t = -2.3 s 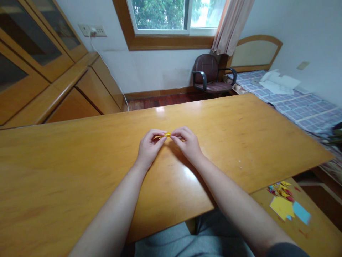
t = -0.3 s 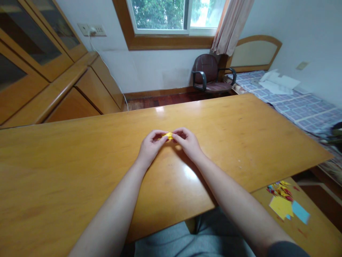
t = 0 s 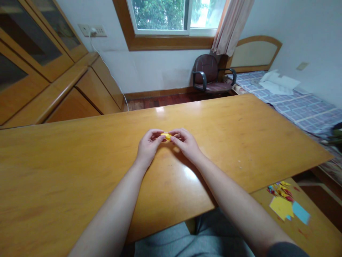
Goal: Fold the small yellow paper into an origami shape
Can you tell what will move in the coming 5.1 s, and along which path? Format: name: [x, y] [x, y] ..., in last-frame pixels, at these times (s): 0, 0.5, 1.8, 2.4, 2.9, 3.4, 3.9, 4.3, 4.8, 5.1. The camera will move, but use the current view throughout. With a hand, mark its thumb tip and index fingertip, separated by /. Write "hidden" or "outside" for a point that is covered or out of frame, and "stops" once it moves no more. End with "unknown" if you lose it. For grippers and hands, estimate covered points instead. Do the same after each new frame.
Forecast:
left hand: [166, 137]/[163, 133] [167, 139]/[165, 136] [166, 137]/[166, 135] [167, 139]/[167, 137] stops

